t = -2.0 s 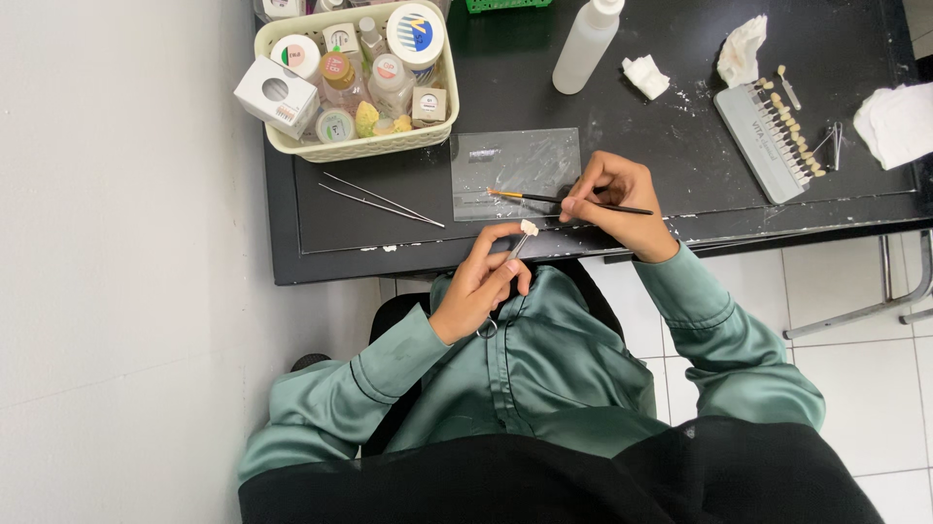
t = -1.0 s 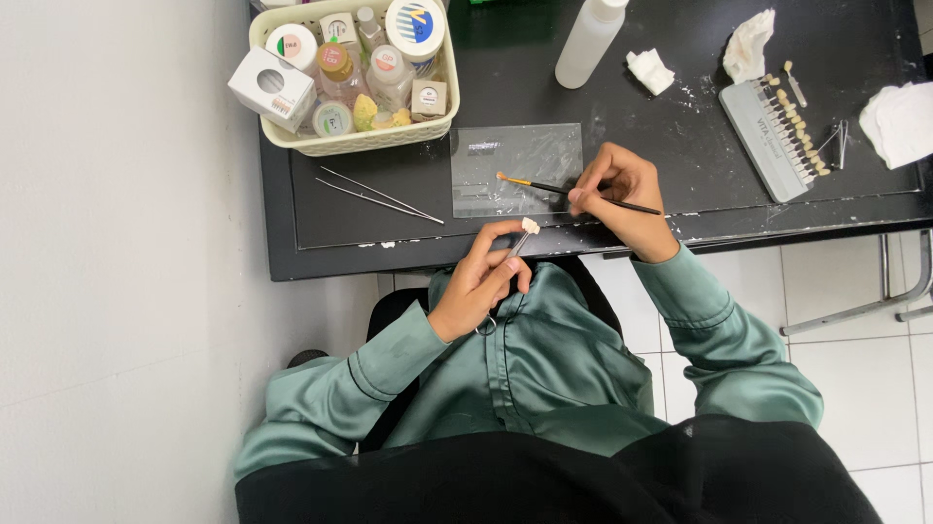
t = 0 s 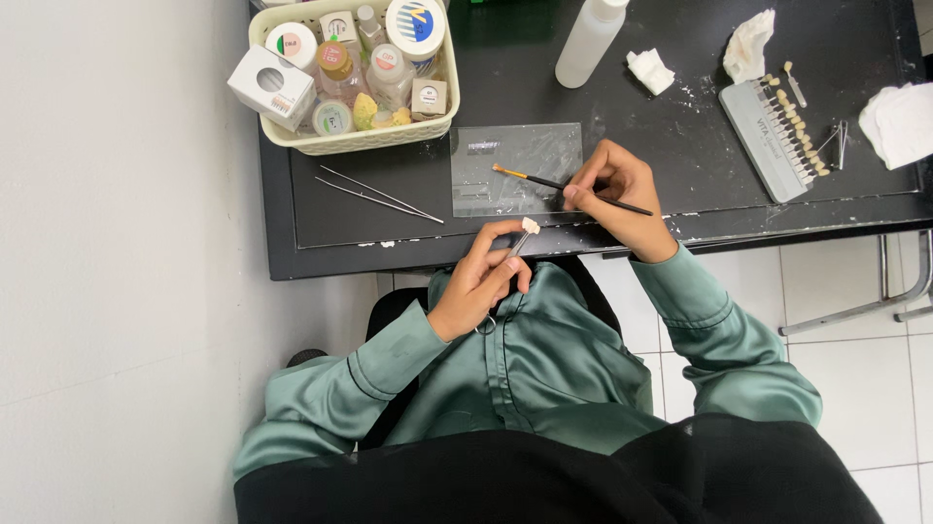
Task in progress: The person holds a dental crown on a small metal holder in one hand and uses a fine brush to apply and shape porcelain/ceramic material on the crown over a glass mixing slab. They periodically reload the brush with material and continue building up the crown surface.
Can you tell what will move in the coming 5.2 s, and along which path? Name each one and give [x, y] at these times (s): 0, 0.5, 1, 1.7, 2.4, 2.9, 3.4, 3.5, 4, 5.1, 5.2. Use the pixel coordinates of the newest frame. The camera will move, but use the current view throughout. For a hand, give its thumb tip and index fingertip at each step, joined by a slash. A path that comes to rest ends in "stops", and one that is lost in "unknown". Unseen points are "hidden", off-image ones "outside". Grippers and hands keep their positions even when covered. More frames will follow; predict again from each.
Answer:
fine black-handled brush: [573, 191] [569, 202] [570, 210] [572, 205] [572, 211] [570, 212] [589, 177] [591, 168] [604, 169] [596, 170] [597, 171]
left hand: [517, 258]/[525, 227] [517, 258]/[525, 227] [515, 259]/[525, 230] [516, 261]/[524, 231] [517, 260]/[525, 232] [518, 261]/[526, 232] [507, 255]/[520, 221] [502, 254]/[517, 218] [501, 245]/[514, 210] stops
right hand: [568, 189]/[587, 185] [567, 203]/[583, 199] [565, 210]/[586, 205] [570, 198]/[592, 198] [566, 217]/[584, 207] [565, 214]/[585, 206] [595, 185]/[610, 174] [599, 176]/[612, 169] [619, 149]/[625, 159] [604, 156]/[622, 157] [602, 157]/[621, 157]

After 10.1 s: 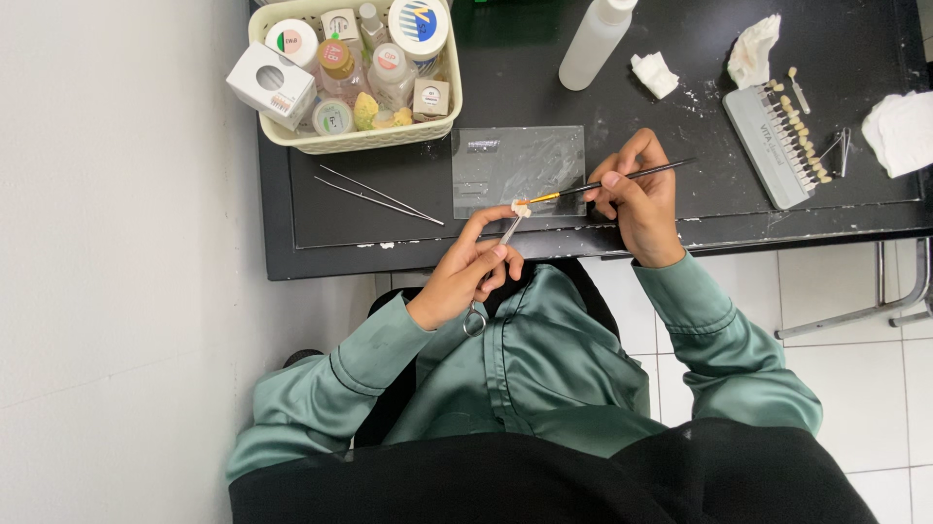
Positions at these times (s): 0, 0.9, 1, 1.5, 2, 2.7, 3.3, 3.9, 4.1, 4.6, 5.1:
fine black-handled brush: [605, 182] [609, 183] [605, 184] [609, 182] [611, 181] [612, 174] [618, 159] [624, 165] stops
right hand: [608, 170]/[628, 166] [611, 172]/[630, 170] [607, 176]/[627, 171] [611, 172]/[630, 170] [613, 171]/[631, 169] [608, 176]/[610, 171] [610, 159]/[607, 153] [597, 174]/[604, 169] stops

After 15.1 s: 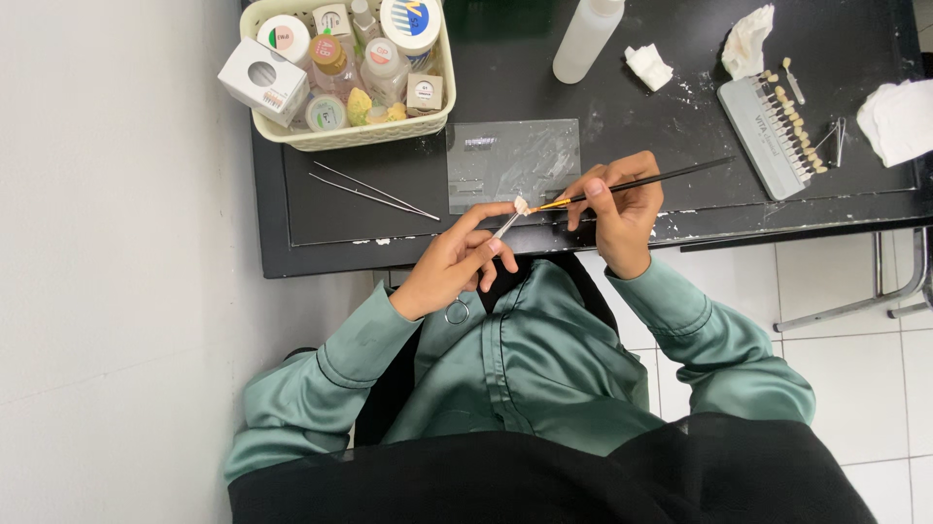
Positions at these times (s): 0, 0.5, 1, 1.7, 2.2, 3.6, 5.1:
fine black-handled brush: [628, 185] [631, 184] [628, 183] [625, 146] [624, 175] [617, 174] [641, 49]
metal forceps with dental crown: [483, 256] [482, 257] [482, 257] [480, 250] [478, 249] [480, 251] [447, 222]
left hand: [499, 242]/[517, 207] [500, 243]/[517, 209] [498, 243]/[515, 210] [490, 234]/[505, 200] [490, 233]/[503, 200] [491, 236]/[506, 203] [458, 199]/[464, 161]
right hand: [592, 178]/[609, 176] [594, 177]/[611, 175] [592, 175]/[610, 175] [602, 136]/[616, 138] [586, 170]/[608, 161] [581, 173]/[598, 167] [555, 47]/[619, 11]

